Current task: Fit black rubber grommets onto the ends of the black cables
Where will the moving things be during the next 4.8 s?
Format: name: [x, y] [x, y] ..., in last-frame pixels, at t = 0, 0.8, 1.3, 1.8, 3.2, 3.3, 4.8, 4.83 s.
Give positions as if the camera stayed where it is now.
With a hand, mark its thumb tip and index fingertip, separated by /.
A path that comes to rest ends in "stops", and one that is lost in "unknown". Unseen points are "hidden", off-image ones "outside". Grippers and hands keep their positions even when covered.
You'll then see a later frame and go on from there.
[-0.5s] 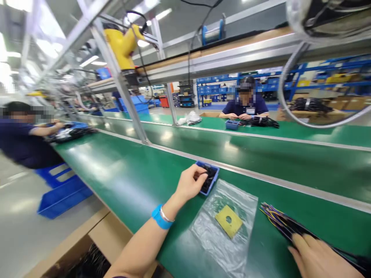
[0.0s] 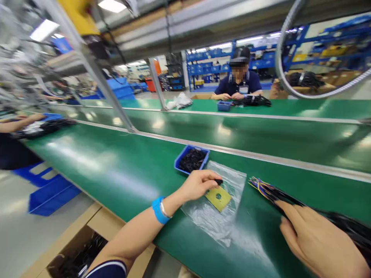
black cable with colored wire ends: [278, 207] [265, 219] [273, 225] [272, 226] [289, 236] [288, 238] [280, 230] [280, 231]
black rubber grommet: [219, 181] [230, 199] [255, 210] [257, 216] [261, 224] stops
left hand: [219, 184]/[222, 182] [226, 201]/[227, 204] [255, 211]/[251, 204] [257, 219]/[258, 210] [260, 233]/[259, 218] [261, 235]/[260, 217] [255, 233]/[260, 219] [256, 233]/[260, 218]
right hand: [287, 224]/[279, 210] [281, 232]/[267, 219] [280, 232]/[270, 222] [276, 229]/[265, 220] [273, 228]/[267, 228] [273, 227]/[268, 227] [272, 226]/[264, 222] [271, 227]/[265, 222]

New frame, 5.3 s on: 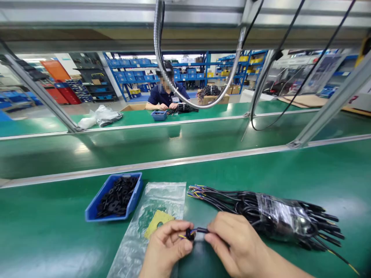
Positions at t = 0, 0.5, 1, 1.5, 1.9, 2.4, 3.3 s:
black cable with colored wire ends: [202, 230] [197, 235] [198, 238] [195, 253] [203, 225] [204, 246] [202, 254]
black rubber grommet: [190, 233] [190, 233] [193, 237] [202, 250] [198, 223] [212, 244] [208, 252]
left hand: [194, 245]/[188, 227] [188, 240]/[187, 225] [191, 244]/[193, 230] [207, 266]/[204, 239] [200, 225]/[201, 219] [221, 257]/[213, 232] [202, 257]/[209, 257]
right hand: [213, 235]/[212, 241] [206, 239]/[204, 243] [205, 243]/[204, 239] [206, 251]/[211, 255] [211, 232]/[207, 230] [217, 243]/[223, 258] [216, 255]/[217, 264]

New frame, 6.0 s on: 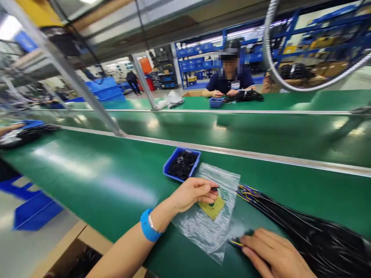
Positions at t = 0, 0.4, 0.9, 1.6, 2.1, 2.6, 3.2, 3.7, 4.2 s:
black cable with colored wire ends: [242, 245] [244, 246] [258, 232] [262, 233] [261, 236] [264, 233] [270, 233] [267, 237] [259, 242]
black rubber grommet: [214, 189] [220, 201] [238, 217] [249, 227] [249, 227] [250, 225] [262, 227] [262, 232] [266, 243]
left hand: [214, 187]/[218, 188] [218, 205]/[220, 207] [235, 210]/[229, 214] [251, 236]/[244, 220] [254, 235]/[244, 223] [254, 237]/[241, 214] [269, 237]/[254, 220] [265, 245]/[259, 229] [278, 259]/[259, 241]
right hand: [251, 250]/[242, 246] [250, 249]/[244, 248] [265, 238]/[254, 229] [267, 237]/[257, 237] [264, 240]/[256, 237] [272, 238]/[263, 236] [282, 243]/[270, 237] [277, 242]/[273, 246] [270, 242]/[272, 252]

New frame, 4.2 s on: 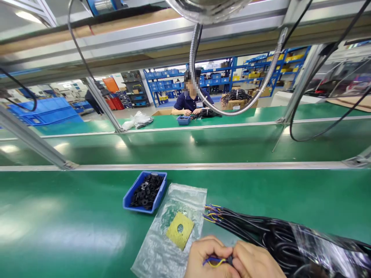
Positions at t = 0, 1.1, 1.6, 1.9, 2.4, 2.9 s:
black cable with colored wire ends: [224, 261] hidden hidden hidden [224, 252] [227, 262]
black rubber grommet: [230, 259] hidden hidden hidden [231, 252] [234, 263]
right hand: [232, 256]/[237, 267] [217, 261]/[227, 266] unknown

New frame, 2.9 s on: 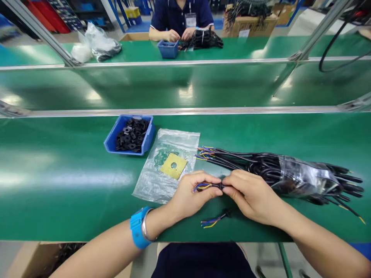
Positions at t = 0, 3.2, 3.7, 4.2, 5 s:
black cable with colored wire ends: [216, 185] hidden hidden [210, 180] [209, 190]
black rubber grommet: [221, 185] hidden hidden [215, 179] hidden
black rubber grommet: hidden hidden [167, 146] [182, 160] [199, 171]
left hand: [223, 194]/[221, 185] [130, 131]/[134, 126] [168, 148]/[170, 148] [178, 162]/[181, 162] [199, 169]/[191, 173]

